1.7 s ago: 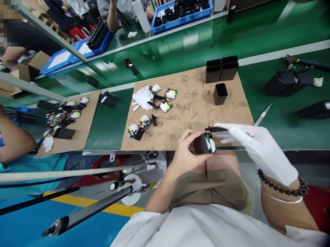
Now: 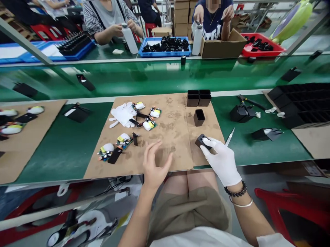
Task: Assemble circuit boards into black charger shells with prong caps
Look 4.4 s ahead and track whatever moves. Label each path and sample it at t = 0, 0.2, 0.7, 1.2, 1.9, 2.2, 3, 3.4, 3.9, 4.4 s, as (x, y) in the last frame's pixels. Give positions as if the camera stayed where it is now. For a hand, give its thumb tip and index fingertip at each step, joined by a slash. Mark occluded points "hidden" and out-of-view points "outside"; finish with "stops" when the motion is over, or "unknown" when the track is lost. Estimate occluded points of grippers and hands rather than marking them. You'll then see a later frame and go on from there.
black charger shell: (202, 142) (206, 138) (206, 141) (221, 143) (238, 112) (216, 98) (179, 75) stops
black charger shell: (199, 117) (199, 117) (199, 117) (199, 117) (199, 117) (199, 117) (199, 118) (162, 154) (159, 156) (152, 155)
circuit board with prong cap: (155, 113) (155, 113) (155, 113) (155, 113) (155, 113) (155, 113) (155, 113) (155, 113) (152, 108) (170, 120)
left hand: (169, 153)/(163, 145) (162, 153)/(158, 146) (161, 152)/(157, 146) (159, 152)/(157, 148) (157, 153)/(156, 149) (157, 152)/(157, 148) (162, 152)/(163, 149) (168, 161)/(160, 145) (165, 163)/(155, 149) (162, 166)/(151, 147)
right hand: (205, 146)/(201, 139) (210, 144)/(208, 138) (210, 144)/(206, 140) (224, 134)/(219, 133) (234, 110)/(237, 105) unknown

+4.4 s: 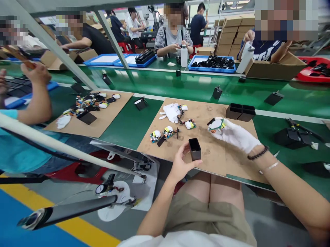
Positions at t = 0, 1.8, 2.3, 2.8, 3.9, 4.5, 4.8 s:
black charger shell: (194, 149) (227, 180) (225, 180) (222, 175) (230, 181) (238, 165) (237, 164)
circuit board with prong cap: (216, 125) (254, 189) (245, 184) (237, 179) (237, 176) (245, 161) (242, 161)
left hand: (203, 161)/(191, 143) (228, 185)/(239, 166) (226, 184)/(235, 165) (228, 182)/(229, 162) (228, 200)/(236, 173) (239, 173)/(236, 156) (237, 170)/(234, 156)
right hand: (221, 118)/(214, 119) (257, 193)/(252, 195) unknown

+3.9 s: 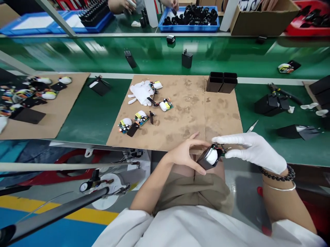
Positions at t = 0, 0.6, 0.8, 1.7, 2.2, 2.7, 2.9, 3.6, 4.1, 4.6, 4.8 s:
black charger shell: (208, 158) (217, 142) (215, 141) (217, 130) (221, 132) (218, 132) (221, 130) (232, 129) (231, 128) (229, 128) (228, 131)
circuit board with prong cap: (213, 154) (223, 137) (220, 137) (219, 126) (222, 129) (221, 129) (224, 127) hidden hidden (232, 125) (231, 129)
left hand: (205, 177)/(213, 150) (218, 149)/(215, 133) (216, 146)/(212, 133) (189, 134)/(187, 124) (217, 132)/(223, 124) (202, 132)/(215, 120) (194, 128)/(198, 114) (194, 131)/(198, 125) (195, 131)/(199, 128) stops
right hand: (222, 156)/(214, 140) (221, 141)/(228, 127) (220, 142)/(221, 136) (218, 136)/(219, 129) (221, 135)/(219, 126) (221, 137)/(219, 129) (223, 135)/(221, 127) (236, 130)/(223, 126) (240, 134)/(241, 126) (231, 133)/(232, 127) (227, 133)/(227, 127)

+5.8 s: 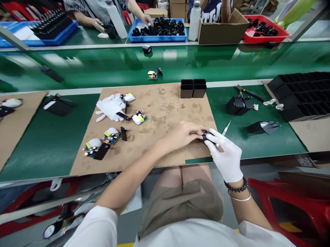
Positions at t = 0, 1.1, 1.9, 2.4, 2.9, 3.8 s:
black charger shell: (206, 136) (212, 132) (191, 146) (191, 150) stops
circuit board with prong cap: (207, 134) (215, 130) (192, 144) (192, 149) stops
circuit board with prong cap: (153, 75) (139, 70) (153, 111) stops
left hand: (202, 135)/(203, 140) (151, 71)/(141, 65) (187, 147)/(191, 135) (189, 152)/(190, 144) (190, 156)/(190, 147) (186, 153)/(187, 143)
right hand: (207, 140)/(205, 135) (209, 135)/(206, 130) (188, 151)/(186, 142) (192, 154)/(194, 143) (192, 155)/(194, 144) (187, 153)/(186, 148)

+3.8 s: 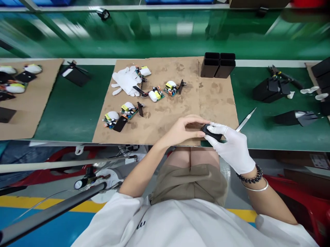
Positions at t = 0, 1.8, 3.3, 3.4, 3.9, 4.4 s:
black charger shell: (211, 132) (218, 129) (219, 129) (220, 127) (222, 120) (223, 123)
circuit board with prong cap: (212, 131) (221, 128) (221, 128) (223, 126) (225, 118) (226, 120)
right hand: (207, 135)/(207, 129) (218, 135)/(224, 122) (219, 132)/(216, 126) (221, 130)/(219, 123) (217, 129)/(221, 118) (226, 126)/(226, 122)

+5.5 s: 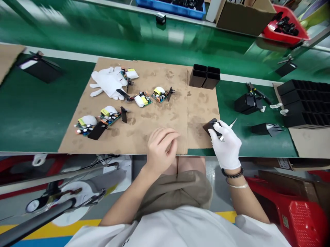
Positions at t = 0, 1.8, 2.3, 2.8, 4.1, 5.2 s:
black charger shell: (211, 128) (180, 154) (181, 155) (180, 155) (183, 153) (160, 159)
circuit board with prong cap: (214, 125) (185, 151) (186, 153) (185, 153) (189, 148) (236, 119)
black-handled pliers: (256, 92) (256, 92) (257, 95) hidden (204, 160) (251, 140)
left hand: (173, 138)/(182, 139) (187, 161)/(187, 142) (187, 159)/(187, 142) (186, 159)/(186, 142) (185, 157)/(185, 141) (164, 163)/(160, 149)
right hand: (216, 131)/(217, 128) (259, 99)/(266, 93) (252, 99)/(254, 96) unknown

